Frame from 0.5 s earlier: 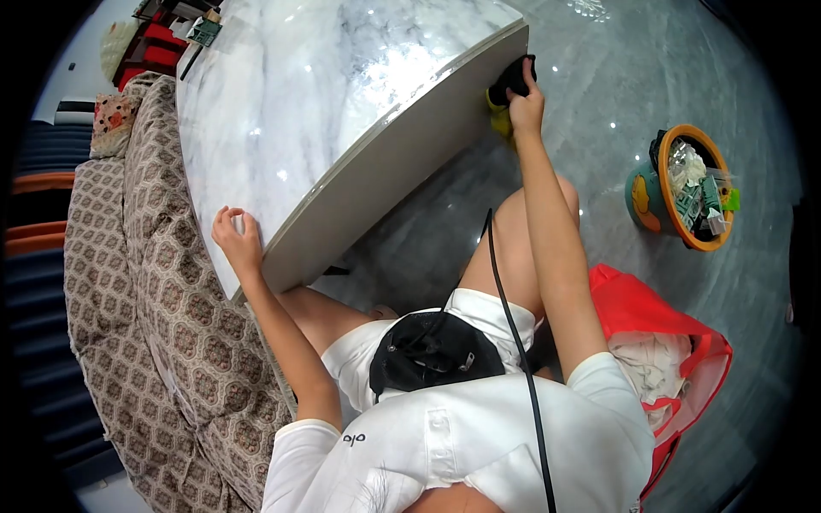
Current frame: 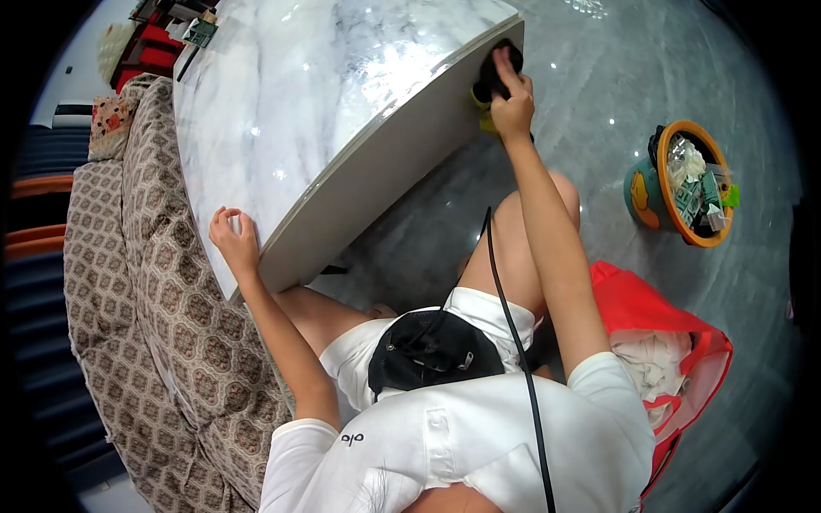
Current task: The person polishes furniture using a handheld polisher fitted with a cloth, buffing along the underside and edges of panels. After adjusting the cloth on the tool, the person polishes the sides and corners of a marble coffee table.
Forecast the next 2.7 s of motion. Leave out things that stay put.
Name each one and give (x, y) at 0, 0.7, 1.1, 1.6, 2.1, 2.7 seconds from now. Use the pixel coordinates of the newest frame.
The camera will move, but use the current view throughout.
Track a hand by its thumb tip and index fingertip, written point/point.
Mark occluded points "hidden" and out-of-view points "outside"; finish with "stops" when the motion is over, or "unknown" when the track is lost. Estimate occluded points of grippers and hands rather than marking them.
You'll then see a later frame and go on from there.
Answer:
black and yellow cloth: (494, 76) (503, 76) (500, 89) (504, 96) (506, 97) (504, 106)
right hand: (497, 89)/(493, 51) (505, 85)/(511, 50) (509, 93)/(517, 49) (508, 94)/(518, 56) (511, 98)/(520, 61) (520, 91)/(536, 65)

